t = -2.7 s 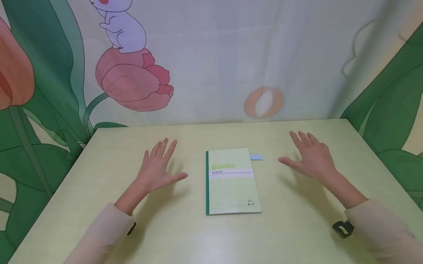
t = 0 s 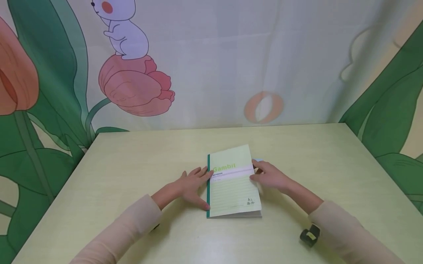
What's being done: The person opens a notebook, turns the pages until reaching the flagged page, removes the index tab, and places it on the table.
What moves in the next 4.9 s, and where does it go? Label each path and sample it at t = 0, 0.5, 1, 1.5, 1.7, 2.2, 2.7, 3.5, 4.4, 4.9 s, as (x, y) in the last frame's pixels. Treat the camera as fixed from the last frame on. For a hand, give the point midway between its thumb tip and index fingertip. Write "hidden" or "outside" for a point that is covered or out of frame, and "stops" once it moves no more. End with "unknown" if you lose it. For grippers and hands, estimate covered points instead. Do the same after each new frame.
light green lined notebook: (233, 183) (232, 182) (230, 182) (230, 183) (229, 183) (227, 183) (221, 182) (208, 184) stops
right hand: (247, 165) (244, 156) (235, 150) (220, 159) (216, 163) (205, 168) (215, 167) (238, 176) unknown

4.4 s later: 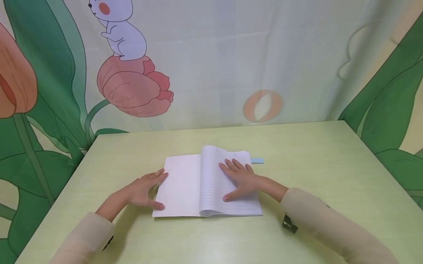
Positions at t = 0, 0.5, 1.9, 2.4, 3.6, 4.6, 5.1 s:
left hand: (170, 184) (170, 174) (172, 181) (173, 184) (174, 186) (175, 181) (176, 176)

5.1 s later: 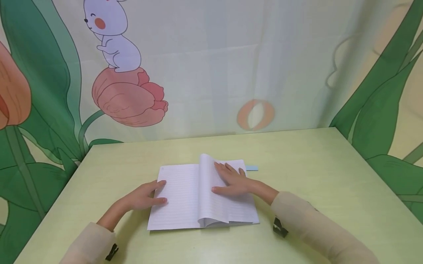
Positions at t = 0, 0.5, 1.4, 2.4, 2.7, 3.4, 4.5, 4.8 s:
left hand: (170, 185) (169, 177) (168, 175) (169, 183) (169, 183) stops

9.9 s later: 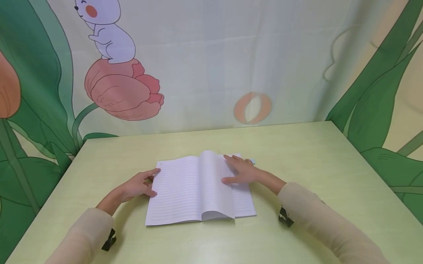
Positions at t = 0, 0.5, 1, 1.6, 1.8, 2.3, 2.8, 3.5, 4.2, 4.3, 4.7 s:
left hand: (164, 178) (163, 177) (162, 163) (163, 174) (164, 177) (164, 177) (164, 177) (164, 176) (166, 171) stops
right hand: (223, 165) (208, 170) (192, 179) (202, 183) (214, 176) (229, 167) (230, 166) (227, 165) (212, 164) (211, 163) (197, 170)

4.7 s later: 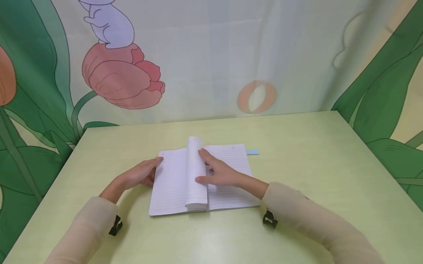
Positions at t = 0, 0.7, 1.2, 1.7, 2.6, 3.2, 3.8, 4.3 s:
right hand: (199, 161) (198, 174) (226, 159) (235, 156) (228, 149) (201, 160) (192, 190) (204, 172)

